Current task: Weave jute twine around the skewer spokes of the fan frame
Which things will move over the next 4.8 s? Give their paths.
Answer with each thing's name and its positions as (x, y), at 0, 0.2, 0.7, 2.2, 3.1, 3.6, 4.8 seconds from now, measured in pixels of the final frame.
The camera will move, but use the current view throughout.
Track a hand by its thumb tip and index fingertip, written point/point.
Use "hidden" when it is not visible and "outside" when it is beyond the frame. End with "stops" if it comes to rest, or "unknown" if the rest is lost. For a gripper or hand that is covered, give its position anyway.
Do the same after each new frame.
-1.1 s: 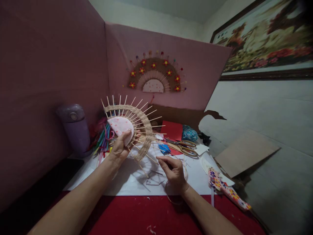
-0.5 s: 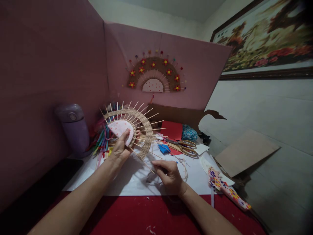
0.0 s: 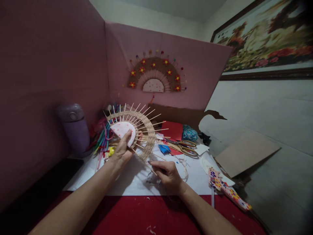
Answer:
jute twine strand: (150, 163) (150, 162) (151, 162) (154, 158) (158, 156) (161, 154) (160, 154)
right hand: (155, 169)/(149, 165) (155, 168)/(149, 164) (154, 165)/(149, 163) (156, 160)/(151, 158) (161, 155)/(159, 160) (164, 155)/(162, 156) (164, 154)/(164, 157)

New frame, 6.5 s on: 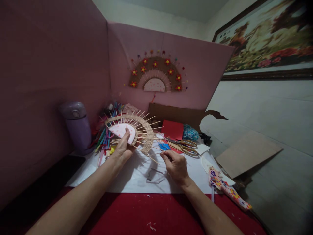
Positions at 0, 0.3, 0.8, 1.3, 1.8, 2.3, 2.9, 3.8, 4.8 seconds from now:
right hand: (163, 154)/(162, 156) (162, 154)/(161, 157) (160, 156)/(160, 160) (160, 157)/(160, 160) stops

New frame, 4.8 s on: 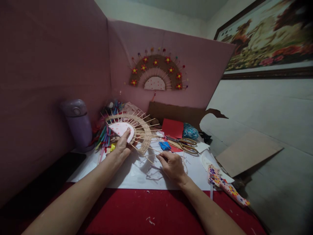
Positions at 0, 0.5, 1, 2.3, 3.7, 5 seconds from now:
woven skewer fan frame with pink center: (131, 126) (131, 125) (130, 125) (141, 128) (143, 128) (144, 130)
jute twine strand: (156, 155) (156, 154) (159, 152) (166, 148) (169, 142) (174, 141)
left hand: (132, 130)/(132, 129) (132, 130)/(131, 129) (132, 129)/(131, 128) (142, 134)/(142, 133) (143, 134)/(144, 134) (143, 134)/(144, 135)
right hand: (158, 156)/(159, 160) (159, 153)/(160, 159) (161, 152)/(160, 156) (168, 146)/(169, 149) (173, 142)/(174, 145) (178, 141)/(177, 142)

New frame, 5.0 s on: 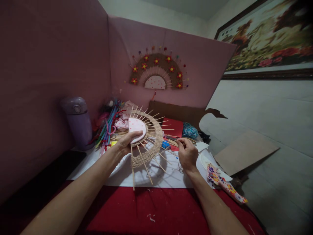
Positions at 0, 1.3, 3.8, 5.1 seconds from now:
jute twine strand: (174, 140) (170, 144) (163, 159) (157, 161)
left hand: (143, 133)/(144, 134) (144, 135)/(146, 135) (138, 127)/(151, 133) (133, 124)/(145, 126)
right hand: (178, 140)/(177, 141) (170, 143)/(169, 144) (160, 152)/(159, 154) (156, 158)/(157, 159)

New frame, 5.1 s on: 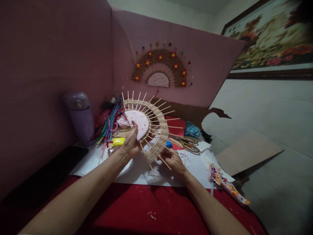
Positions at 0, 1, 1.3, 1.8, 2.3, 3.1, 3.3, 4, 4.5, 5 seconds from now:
jute twine strand: (158, 159) (154, 164) (157, 157) (159, 157) (159, 157) (160, 156) (161, 158) (164, 153) stops
right hand: (158, 156)/(158, 157) (155, 157)/(157, 165) (160, 154)/(160, 158) (162, 151)/(162, 154) (162, 152)/(162, 154) (163, 151)/(162, 152) (163, 150)/(164, 151) (166, 147)/(166, 150) (168, 147)/(169, 150) (167, 148)/(169, 150)

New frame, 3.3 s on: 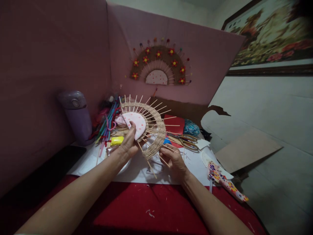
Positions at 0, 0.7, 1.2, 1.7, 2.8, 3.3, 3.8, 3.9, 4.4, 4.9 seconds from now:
woven skewer fan frame with pink center: (144, 122) (146, 124) (146, 124) (147, 125) (148, 126) (154, 132) stops
jute twine strand: (159, 156) (162, 152) (163, 151) (163, 150) (165, 150) (169, 156) (169, 155) stops
left hand: (134, 121)/(144, 124) (135, 121)/(146, 126) (137, 122)/(146, 126) (136, 122)/(145, 127) (139, 122)/(147, 130) (145, 125)/(152, 133) stops
right hand: (162, 149)/(162, 149) (164, 146)/(165, 148) (166, 146)/(167, 148) (165, 146)/(168, 149) (170, 143)/(169, 141) (173, 140)/(172, 140) stops

